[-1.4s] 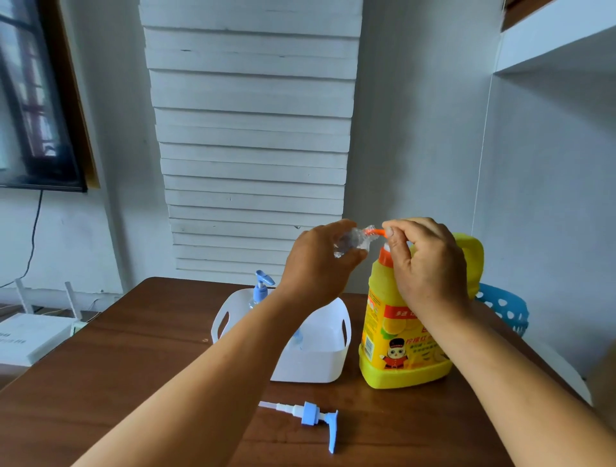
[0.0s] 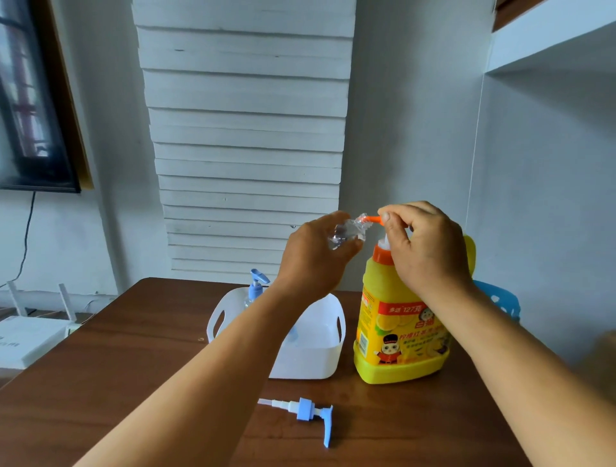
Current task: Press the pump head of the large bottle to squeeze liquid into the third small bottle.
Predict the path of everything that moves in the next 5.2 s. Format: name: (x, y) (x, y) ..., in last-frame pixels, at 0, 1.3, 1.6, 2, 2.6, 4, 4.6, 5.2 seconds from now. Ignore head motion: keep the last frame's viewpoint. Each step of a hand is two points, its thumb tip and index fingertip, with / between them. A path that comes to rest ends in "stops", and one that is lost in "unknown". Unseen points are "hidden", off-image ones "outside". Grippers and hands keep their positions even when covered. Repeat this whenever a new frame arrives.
small clear bottle: (346, 234) (348, 235) (345, 243) (345, 241) (347, 241) (350, 238) (355, 242) (356, 247)
left hand: (362, 235)/(354, 213) (363, 238)/(353, 213) (362, 245)/(355, 224) (363, 243)/(355, 221) (361, 246)/(353, 224) (365, 241)/(357, 218) (369, 242)/(354, 221) (370, 243)/(353, 229)
right hand: (388, 209)/(385, 206) (391, 216)/(389, 209) (386, 222)/(385, 217) (389, 222)/(387, 215) (386, 224)/(385, 219) (390, 217)/(388, 213) (392, 215)/(389, 209) (388, 213)/(388, 205)

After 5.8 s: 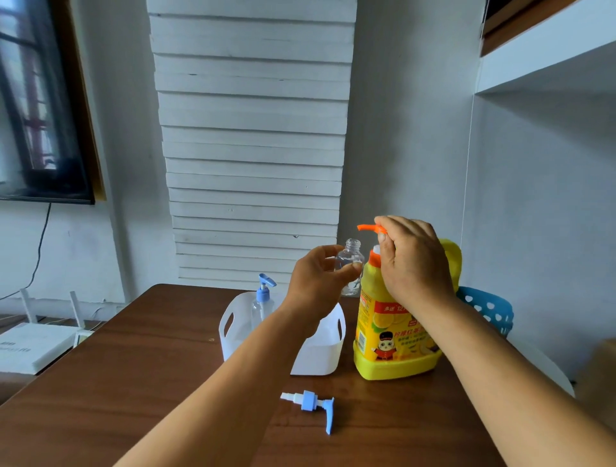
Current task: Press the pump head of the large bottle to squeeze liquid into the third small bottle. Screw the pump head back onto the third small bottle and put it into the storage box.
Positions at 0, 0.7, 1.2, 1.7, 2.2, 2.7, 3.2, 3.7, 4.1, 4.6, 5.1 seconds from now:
small clear bottle: (350, 266) (281, 371) (281, 385) (286, 387) (286, 389) (284, 392) (286, 393) (286, 394) (287, 394) (291, 388) (318, 323)
blue pump head with tube: (310, 401) (310, 401) (307, 389) (314, 330) (292, 345) (285, 358) (287, 359) (290, 358) (289, 358) (293, 352) (329, 295)
left hand: (362, 260)/(345, 244) (291, 373)/(277, 343) (287, 385)/(280, 354) (291, 391)/(286, 360) (291, 392)/(285, 363) (290, 390)/(286, 362) (293, 391)/(284, 360) (291, 391)/(286, 362) (292, 394)/(288, 366) (295, 382)/(292, 354) (268, 309)/(250, 284)
right hand: (383, 229)/(382, 214) (310, 369)/(310, 346) (306, 389)/(310, 378) (311, 325)/(311, 325) (285, 349)/(288, 341) (273, 366)/(287, 353) (278, 364)/(285, 351) (270, 360)/(288, 352) (273, 362)/(282, 356) (283, 347)/(282, 338) (319, 294)/(321, 292)

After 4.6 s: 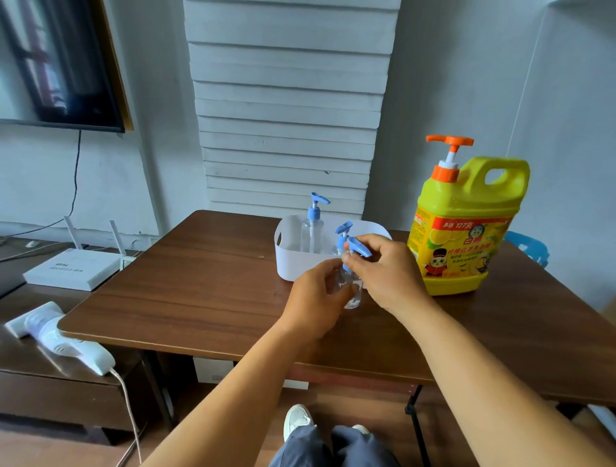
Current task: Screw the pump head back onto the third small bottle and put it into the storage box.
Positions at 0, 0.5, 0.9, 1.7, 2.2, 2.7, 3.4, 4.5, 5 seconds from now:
small clear bottle: (349, 288) (370, 236) (361, 250) (357, 251) (355, 251) (355, 251) (349, 243) (341, 238) (341, 238)
blue pump head with tube: (352, 256) (383, 210) (366, 232) hidden hidden (358, 238) (351, 225) (343, 220) (343, 220)
tall clear bottle with blue pump: (312, 232) (312, 232) (312, 225) (306, 218) (303, 211) (300, 200) (303, 178) stops
small clear bottle with blue pump: (342, 242) (342, 242) (342, 242) (338, 240) (325, 233) stops
left hand: (355, 281)/(350, 260) (324, 220)/(303, 198) (319, 202)/(315, 204) (309, 184)/(309, 203) (305, 182)/(307, 202) (303, 197)/(305, 192) (311, 223)/(306, 209) (317, 206)/(313, 208) (281, 236)/(271, 219)
right hand: (344, 251)/(342, 243) (375, 208)/(375, 206) (358, 231)/(359, 225) (324, 223)/(327, 218) (332, 210)/(317, 205) (330, 209)/(315, 196) (354, 211)/(355, 213) (362, 202)/(363, 214) (385, 251)/(388, 237)

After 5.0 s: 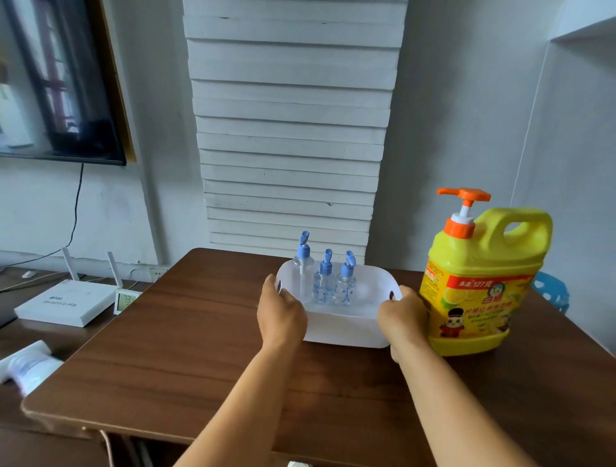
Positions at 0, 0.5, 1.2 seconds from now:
white plastic storage box: (339, 310) (295, 288) (241, 270)
left hand: (279, 292)/(269, 270) (237, 290)/(255, 271) (185, 266)/(188, 245)
right hand: (394, 307)/(396, 289) (352, 284)/(350, 263) (292, 269)/(291, 253)

